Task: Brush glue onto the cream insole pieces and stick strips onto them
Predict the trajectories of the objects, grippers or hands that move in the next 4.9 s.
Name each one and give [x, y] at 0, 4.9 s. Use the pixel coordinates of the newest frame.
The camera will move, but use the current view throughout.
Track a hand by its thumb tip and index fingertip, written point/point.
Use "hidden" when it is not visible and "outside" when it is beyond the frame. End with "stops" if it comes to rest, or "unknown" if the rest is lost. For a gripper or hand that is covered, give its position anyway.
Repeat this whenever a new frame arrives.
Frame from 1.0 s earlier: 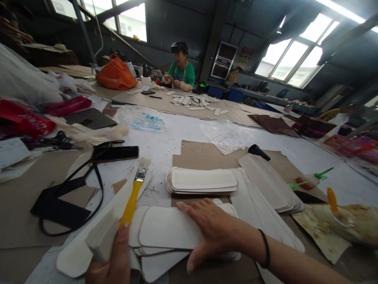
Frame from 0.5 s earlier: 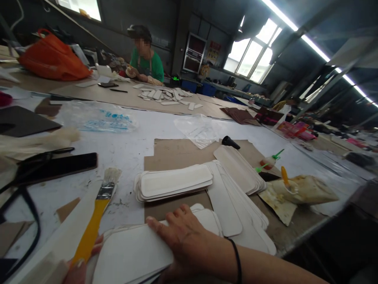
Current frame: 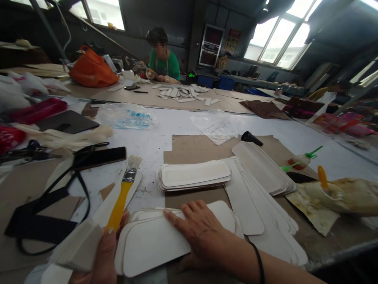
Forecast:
stack of cream insole pieces: [168, 241] [162, 256]
right hand: [174, 276]/[166, 210] [195, 237]/[189, 229]

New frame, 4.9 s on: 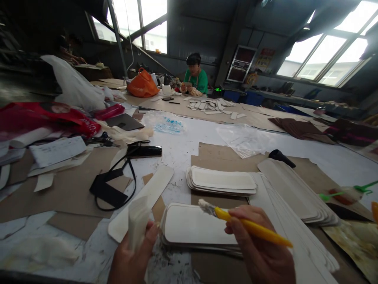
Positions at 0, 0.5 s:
yellow-handled glue brush: [242, 223] [203, 221]
bundle of white strips: [138, 222] [153, 214]
right hand: [231, 220]/[226, 214] [206, 210]/[206, 214]

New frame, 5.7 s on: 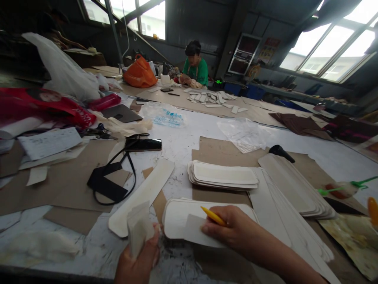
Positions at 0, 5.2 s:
yellow-handled glue brush: [214, 216] [248, 214]
bundle of white strips: [139, 229] [122, 220]
left hand: [162, 220]/[161, 230] [143, 216]/[138, 226]
right hand: [205, 226]/[220, 236] [262, 193]/[240, 206]

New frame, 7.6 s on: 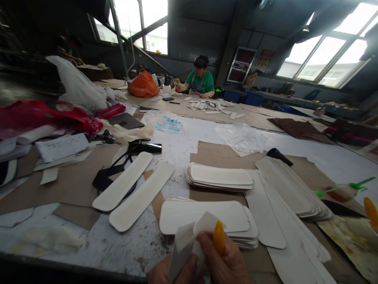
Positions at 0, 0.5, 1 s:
yellow-handled glue brush: [219, 237] [190, 206] [179, 208]
white strip: [205, 225] [212, 228] [202, 227]
right hand: [203, 228]/[200, 237] [188, 221]/[200, 221] [180, 221]/[187, 220]

